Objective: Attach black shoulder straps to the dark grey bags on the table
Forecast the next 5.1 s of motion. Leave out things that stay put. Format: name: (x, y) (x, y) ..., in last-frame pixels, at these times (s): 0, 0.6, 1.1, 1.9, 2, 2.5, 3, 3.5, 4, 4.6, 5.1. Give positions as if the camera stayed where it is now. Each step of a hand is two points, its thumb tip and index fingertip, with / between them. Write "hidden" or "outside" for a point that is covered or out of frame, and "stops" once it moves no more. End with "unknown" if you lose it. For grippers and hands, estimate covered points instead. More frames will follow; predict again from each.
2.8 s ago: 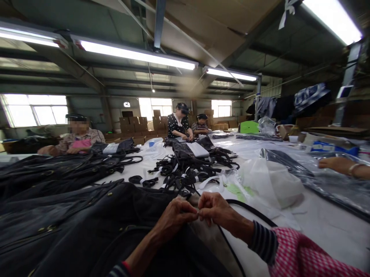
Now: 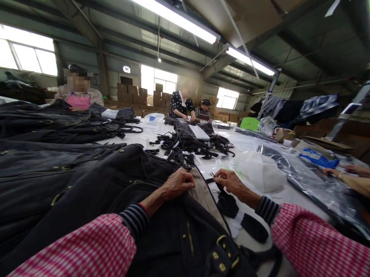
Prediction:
coiled black shoulder strap: (227, 204) (227, 206) (226, 205) (225, 205) (224, 205) (226, 208) (224, 207) (231, 209) (235, 208) (238, 207) (243, 206)
left hand: (195, 186)/(194, 187) (196, 187)/(195, 187) (195, 190)/(195, 190) (194, 192)/(195, 191) (194, 191)/(195, 191) (193, 189)/(196, 190) (194, 178)/(196, 176) (195, 182)/(196, 183) stops
right hand: (216, 181)/(216, 181) (207, 184)/(206, 183) (207, 184)/(205, 180) (206, 184)/(204, 178) (206, 184)/(204, 178) (204, 185)/(200, 183) (199, 175)/(199, 172) (197, 179)/(197, 182) stops

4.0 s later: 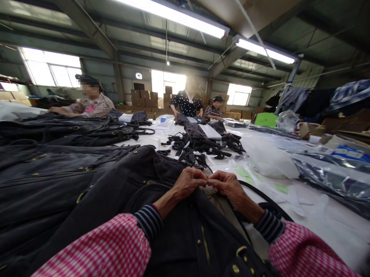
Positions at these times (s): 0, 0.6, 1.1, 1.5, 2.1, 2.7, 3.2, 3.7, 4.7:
dark grey bag with beige lining: (173, 225) (174, 225) (176, 224) (176, 220) (185, 219) (195, 238) (197, 229) (172, 217) (172, 194)
coiled black shoulder strap: (254, 212) (258, 212) (264, 211) (268, 207) (245, 204) (251, 193) hidden hidden hidden
left hand: (208, 184)/(208, 185) (208, 184)/(209, 185) (209, 183)/(209, 186) (209, 179)/(208, 183) (214, 213)/(230, 216) (216, 189)/(216, 196) (218, 178)/(217, 187) (217, 214)/(216, 201) (201, 149)/(197, 150)
right hand: (208, 181)/(209, 184) (209, 182)/(210, 184) (209, 181)/(210, 184) (209, 179)/(212, 182) (257, 206)/(247, 195) (248, 193)/(250, 190) (198, 196)/(201, 195) (237, 194)/(237, 198) (204, 155)/(201, 153)

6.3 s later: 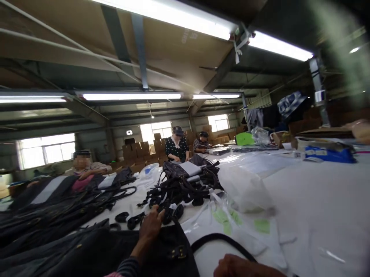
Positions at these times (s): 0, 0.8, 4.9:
dark grey bag with beige lining: (145, 258) outside hidden

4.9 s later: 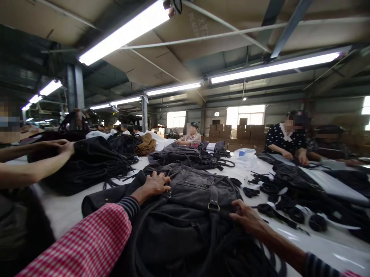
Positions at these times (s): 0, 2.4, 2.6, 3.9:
dark grey bag with beige lining: (188, 196) (256, 238) (263, 251) (266, 276)
left hand: (169, 189)/(170, 184) (189, 175)/(191, 172) unknown
right hand: (234, 217)/(232, 210) (331, 201)/(341, 218) outside outside

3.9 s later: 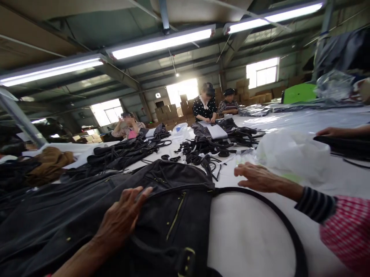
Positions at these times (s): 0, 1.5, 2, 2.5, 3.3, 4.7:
dark grey bag with beige lining: (159, 223) (170, 199) (171, 204) (171, 210) (153, 223) (162, 218)
left hand: (135, 211)/(148, 194) (200, 153)/(201, 155) unknown
right hand: (240, 184)/(236, 180) (204, 161)/(203, 161) unknown

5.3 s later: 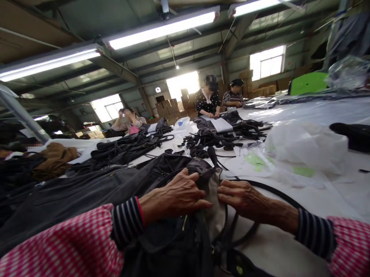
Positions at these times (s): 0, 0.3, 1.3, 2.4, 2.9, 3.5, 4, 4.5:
dark grey bag with beige lining: (162, 219) (168, 216) (172, 194) (171, 189) (173, 182) (172, 178) (170, 186) (167, 194)
white paper strip: hidden hidden hidden (236, 198) (224, 185) stops
left hand: (207, 208)/(196, 207) (204, 212)/(196, 213) (202, 198)/(198, 199) (200, 191)/(199, 195) (200, 193)/(200, 195) (204, 191)/(201, 194) (205, 197)/(200, 197) (204, 196)/(199, 199)
right hand: (227, 200)/(225, 208) (235, 203)/(236, 215) (227, 160)/(230, 161) (248, 200)/(246, 197) (261, 164)/(258, 164) (261, 162)/(253, 161) (258, 160)/(256, 162) (259, 155)/(259, 153)

